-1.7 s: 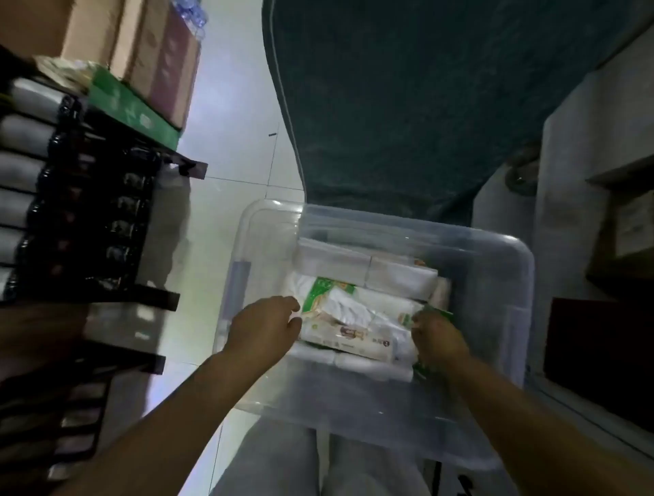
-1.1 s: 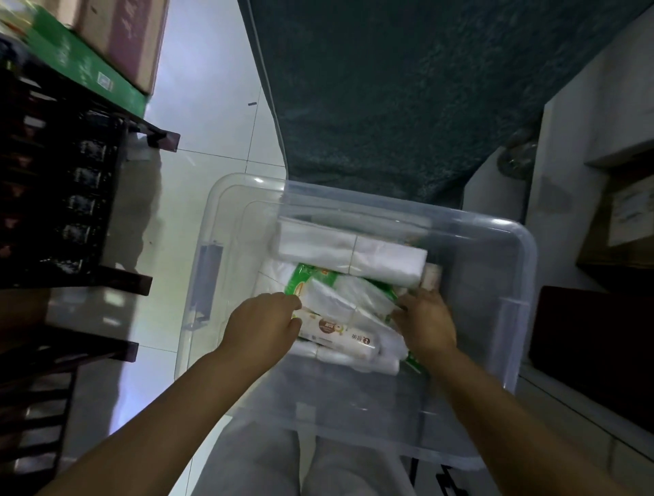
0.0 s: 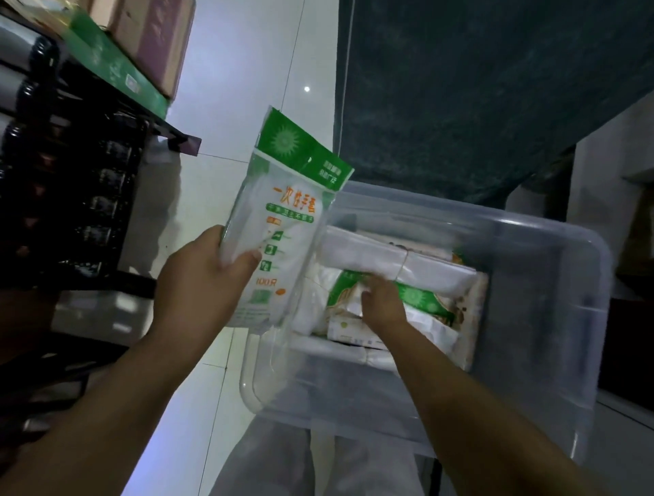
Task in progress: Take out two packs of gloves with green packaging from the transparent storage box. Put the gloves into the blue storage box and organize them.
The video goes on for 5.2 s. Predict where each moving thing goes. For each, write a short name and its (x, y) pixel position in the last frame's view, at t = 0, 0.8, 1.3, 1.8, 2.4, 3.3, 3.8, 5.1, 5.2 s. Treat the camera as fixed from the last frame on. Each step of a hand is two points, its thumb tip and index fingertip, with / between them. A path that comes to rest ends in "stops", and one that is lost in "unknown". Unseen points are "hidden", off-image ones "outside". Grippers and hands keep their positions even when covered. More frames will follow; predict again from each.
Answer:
green and white pack of disposable gloves: (283, 223) (294, 232) (342, 230) hidden hidden hidden hidden hidden hidden
green pack of disposable gloves: (396, 298) (467, 301) outside hidden hidden hidden hidden hidden hidden
small bundle of glossy clear plastic bags: (404, 319) (414, 344) (414, 344) hidden hidden hidden hidden hidden hidden
left hand: (254, 248)/(246, 240) (262, 257)/(253, 262) (292, 264)/(293, 254) unknown

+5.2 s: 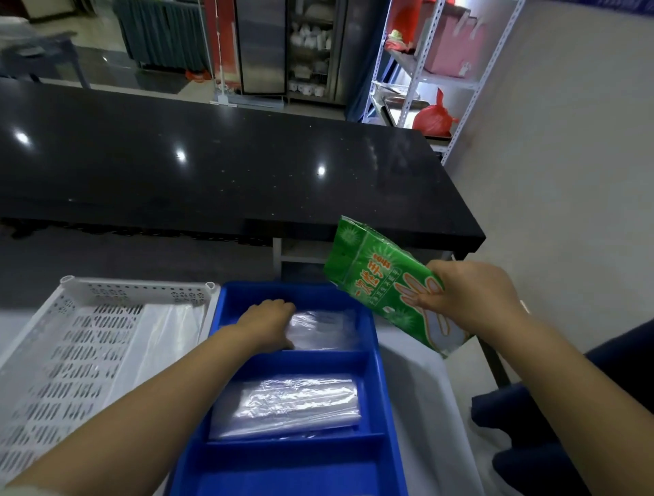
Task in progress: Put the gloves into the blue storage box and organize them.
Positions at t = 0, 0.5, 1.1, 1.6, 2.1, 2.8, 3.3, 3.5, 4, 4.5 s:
green and white pack of disposable gloves: (396, 283) (377, 274) (283, 293) (285, 296) (298, 269) stops
green pack of disposable gloves: (395, 289) (377, 279) (289, 300) (289, 304) (292, 293) stops
loose clear plastic gloves: (315, 330) (314, 332) (303, 397) (294, 371) (295, 306) (295, 330) (296, 334) (295, 324) (300, 334) (295, 338)
left hand: (293, 346)/(289, 318) (289, 339)/(283, 327) (257, 439)/(268, 418) (257, 391)/(266, 377) (265, 312)/(276, 275) (255, 329)/(265, 309) (282, 342)/(279, 318) (267, 336)/(266, 300) (286, 336)/(292, 328) (254, 325)/(262, 324)
right hand: (409, 295)/(432, 282) (406, 301)/(430, 287) (306, 301)/(324, 284) (302, 294)/(298, 259) (343, 314)/(331, 302) (334, 324)/(332, 301) (320, 335)/(323, 335) (320, 306)/(322, 307) (324, 344)/(312, 319) (339, 332)/(331, 315)

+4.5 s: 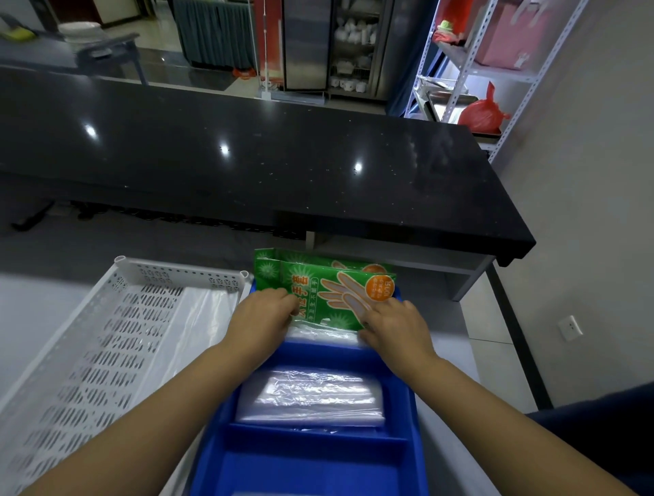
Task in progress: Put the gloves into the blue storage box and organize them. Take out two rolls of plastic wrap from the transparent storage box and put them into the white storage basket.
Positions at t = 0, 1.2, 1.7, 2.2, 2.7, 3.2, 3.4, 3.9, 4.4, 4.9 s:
left hand: (282, 317)/(290, 316) (117, 447)/(128, 438) outside unknown
right hand: (366, 332)/(360, 314) (274, 396)/(271, 408) outside outside outside outside outside outside outside outside

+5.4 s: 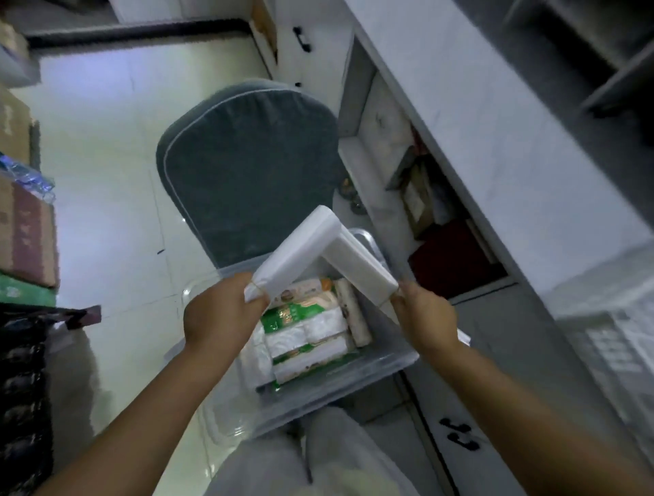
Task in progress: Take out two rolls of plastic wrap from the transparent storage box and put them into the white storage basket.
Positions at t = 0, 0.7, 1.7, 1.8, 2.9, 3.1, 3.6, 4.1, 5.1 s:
rubber-banded bundle of white plastic: (261, 286) outside outside outside outside stops
rubber-banded bundle of white plastic: (388, 291) outside outside outside outside outside outside outside outside
left hand: (262, 288)/(259, 292) outside outside outside outside outside outside outside outside
right hand: (396, 295)/(400, 289) outside outside outside outside outside outside outside outside

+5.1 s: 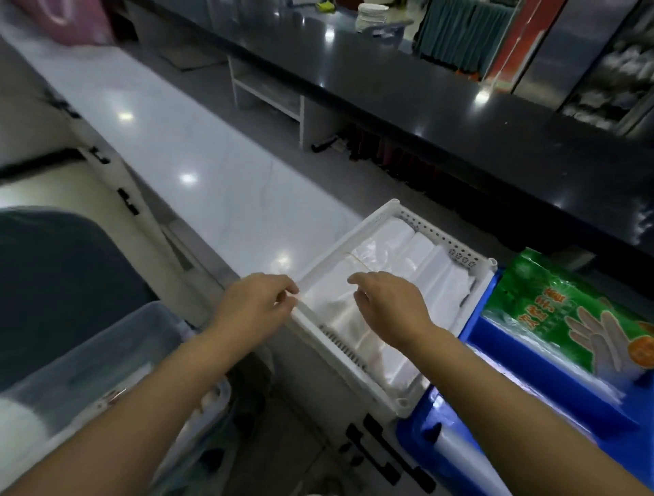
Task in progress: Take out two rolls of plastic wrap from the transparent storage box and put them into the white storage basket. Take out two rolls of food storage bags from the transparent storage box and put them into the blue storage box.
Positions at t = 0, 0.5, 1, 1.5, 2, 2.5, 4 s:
labeled roll of food storage bags: hidden (152, 457) (152, 457) (152, 457) (125, 460) (67, 439) (48, 386)
labeled roll of food storage bags: hidden (116, 396) (116, 396) (116, 396) (116, 396) (116, 396) (144, 365)
left hand: (293, 295)/(298, 290) outside outside (6, 481)/(21, 473) (39, 472)/(48, 463) (25, 465)/(8, 451) (1, 427)/outside
right hand: (356, 287)/(347, 273) (91, 349)/(101, 351) (112, 426)/(113, 425) (161, 425)/(152, 421) (145, 430)/(137, 418) (106, 412)/(96, 388) (137, 391)/(162, 369)

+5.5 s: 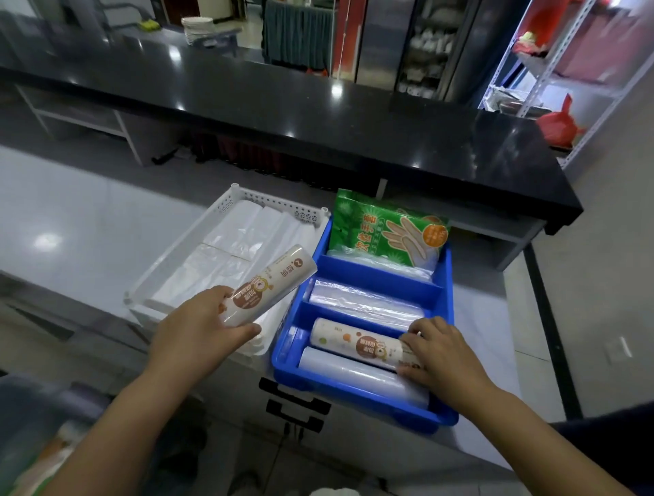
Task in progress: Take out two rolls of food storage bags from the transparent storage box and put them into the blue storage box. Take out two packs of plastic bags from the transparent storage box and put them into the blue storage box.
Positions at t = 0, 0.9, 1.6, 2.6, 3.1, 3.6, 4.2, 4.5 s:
labeled roll of food storage bags: (261, 289) (258, 263) (362, 309) (345, 365) (345, 365) hidden hidden hidden
labeled roll of food storage bags: (368, 346) (343, 321) (343, 321) (343, 321) hidden hidden hidden hidden
cling film roll with cardboard core: (363, 376) (358, 354) (479, 324) (380, 335) (372, 345) (372, 354) hidden hidden
left hand: (262, 327)/(242, 303) (254, 298)/(241, 274) (339, 331)/(343, 302) (312, 291)/(306, 290) (291, 307)/(284, 308) (128, 360)/(113, 375) outside outside
right hand: (393, 365)/(395, 335) (301, 354)/(315, 340) (461, 314)/(501, 295) (359, 349)/(369, 306) (334, 360)/(341, 322) (226, 348)/(226, 324) outside outside

